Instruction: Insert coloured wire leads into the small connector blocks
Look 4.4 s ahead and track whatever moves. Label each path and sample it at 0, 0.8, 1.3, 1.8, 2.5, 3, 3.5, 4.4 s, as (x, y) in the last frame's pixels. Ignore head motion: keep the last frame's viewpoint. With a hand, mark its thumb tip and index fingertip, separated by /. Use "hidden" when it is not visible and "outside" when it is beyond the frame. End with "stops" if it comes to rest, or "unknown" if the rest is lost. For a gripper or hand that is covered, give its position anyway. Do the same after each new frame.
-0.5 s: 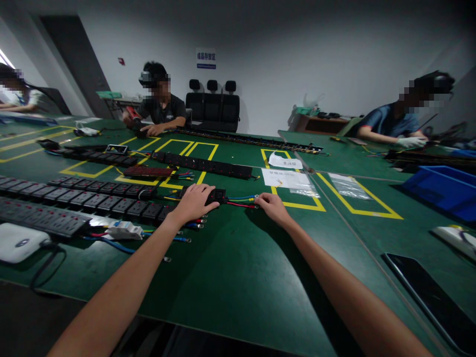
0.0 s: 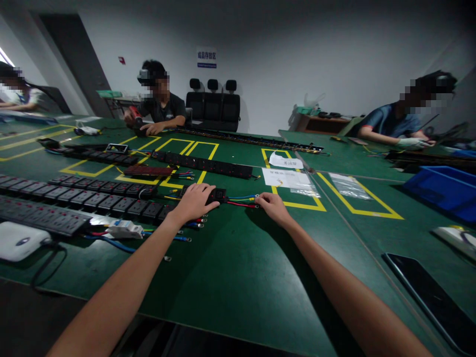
black socket block with coloured wire leads: (205, 195) (206, 195) (206, 195) (206, 195) (208, 189) (206, 189) (206, 190) (141, 177)
left hand: (219, 202)/(216, 188) (219, 201)/(216, 188) (218, 202)/(216, 188) (218, 202)/(217, 187) (217, 200)/(220, 182) (216, 198)/(219, 181) (215, 198)/(220, 180) (152, 181)/(154, 169)
right hand: (256, 198)/(259, 206) (256, 199)/(259, 206) (256, 199)/(259, 206) (256, 197)/(257, 206) (264, 190)/(266, 195) (264, 187)/(266, 197) (261, 190)/(261, 196) (260, 187)/(256, 201)

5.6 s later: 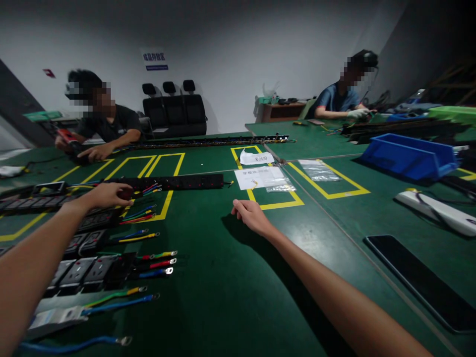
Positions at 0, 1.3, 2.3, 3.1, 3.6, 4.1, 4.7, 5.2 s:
dark red socket block with coloured wire leads: (112, 196) (184, 230) stops
left hand: (139, 203)/(131, 192) (229, 234)/(217, 215) stops
right hand: (233, 200)/(233, 216) (245, 212)/(246, 214) (245, 212)/(247, 213) (242, 216)/(243, 216) (242, 217)/(243, 216) (242, 217)/(243, 217) (242, 217)/(244, 216) (251, 214)/(253, 221)

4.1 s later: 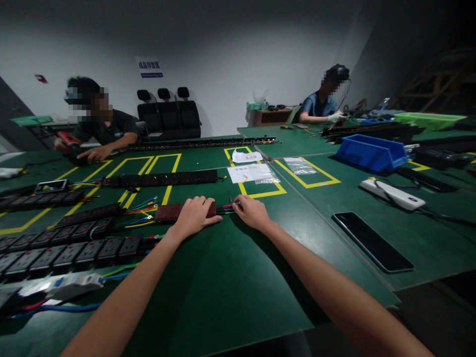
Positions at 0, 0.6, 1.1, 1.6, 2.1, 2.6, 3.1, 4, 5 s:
right hand: (234, 204)/(235, 205) (234, 204)/(236, 204) (241, 202)/(243, 209) (244, 198)/(248, 207) (239, 201)/(248, 212) (236, 204)/(245, 212) (237, 205)/(244, 210) stops

